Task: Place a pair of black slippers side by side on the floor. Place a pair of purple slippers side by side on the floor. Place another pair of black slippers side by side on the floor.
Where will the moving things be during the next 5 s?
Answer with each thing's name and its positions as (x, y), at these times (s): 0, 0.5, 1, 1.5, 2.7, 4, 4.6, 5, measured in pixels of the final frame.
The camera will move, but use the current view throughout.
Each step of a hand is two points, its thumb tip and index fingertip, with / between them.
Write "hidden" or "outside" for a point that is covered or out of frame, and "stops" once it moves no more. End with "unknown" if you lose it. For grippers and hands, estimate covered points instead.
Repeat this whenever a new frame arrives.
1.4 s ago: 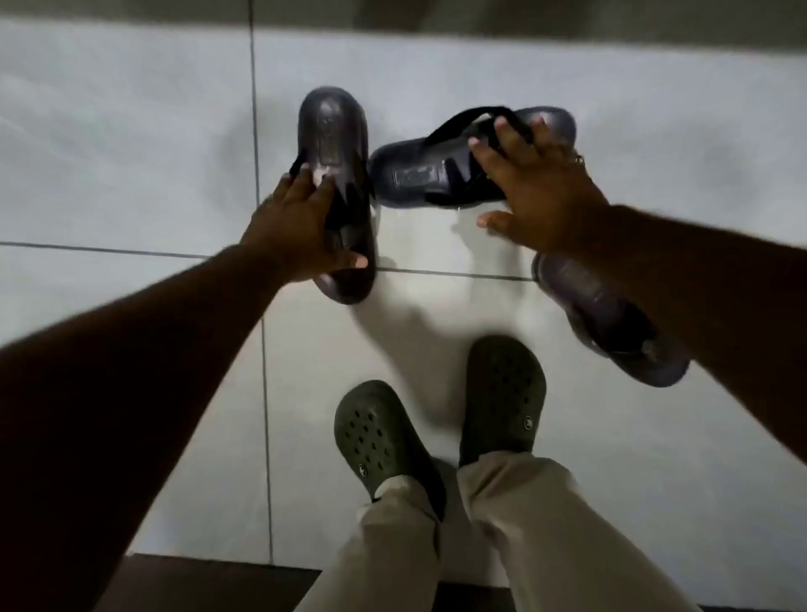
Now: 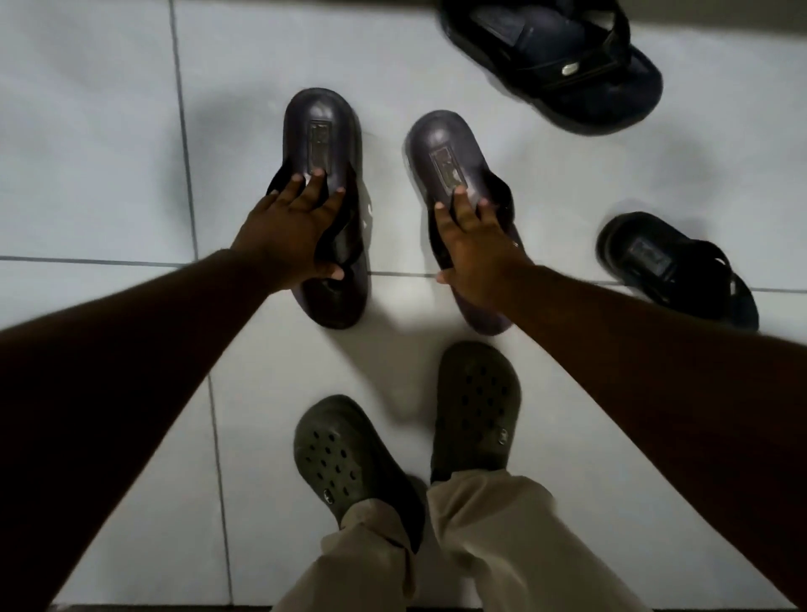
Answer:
purple flip-flop slipper: (324, 206) (256, 156) (251, 101) (251, 101) (251, 101) outside outside outside
purple flip-flop slipper: (463, 218) (302, 147) (620, 63) (620, 63) (620, 63) (22, 143) (34, 137) (34, 137)
black flip-flop slipper: (552, 61) (552, 61) (552, 61) (554, 52) (585, 185) stops
black flip-flop slipper: (681, 274) (681, 274) (681, 274) (706, 277) (763, 159) hidden hidden (683, 165)
left hand: (341, 272)/(340, 182) (266, 221)/(266, 122) (418, 205)/(394, 86) (634, 101)/(581, 48) (546, 228)/(545, 163) outside outside (369, 242)/(349, 107)
right hand: (440, 276)/(442, 200) (315, 217)/(313, 133) (499, 241)/(533, 166) (655, 318)/(726, 260) (641, 197)/(710, 167) (58, 222)/(71, 113) (52, 208)/(81, 96) (468, 199)/(562, 96)

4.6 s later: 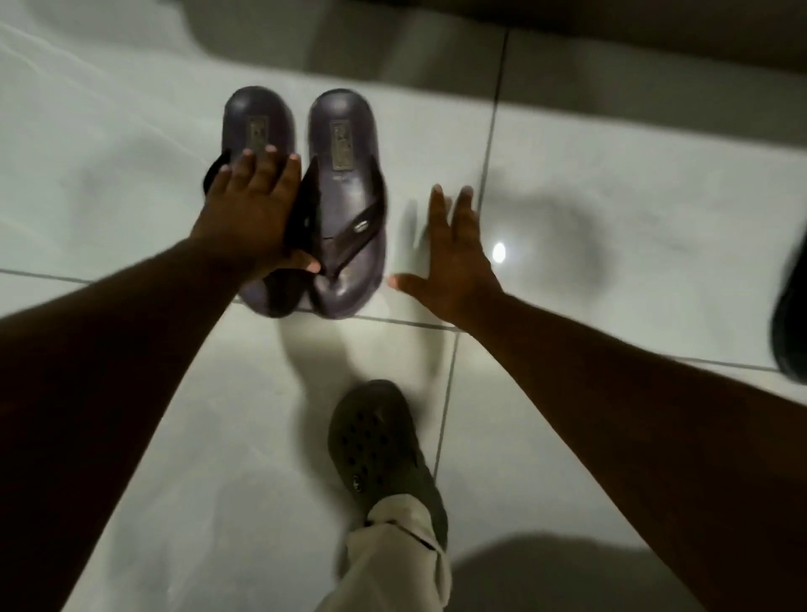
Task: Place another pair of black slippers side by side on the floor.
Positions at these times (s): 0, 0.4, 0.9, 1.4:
purple flip-flop slipper: (261, 199) (432, 231) hidden hidden
black flip-flop slipper: (793, 315) (793, 315) outside outside
left hand: (317, 268)/(293, 155) (708, 336)/(702, 220) outside outside
right hand: (391, 276)/(445, 186) (799, 306)/outside outside outside

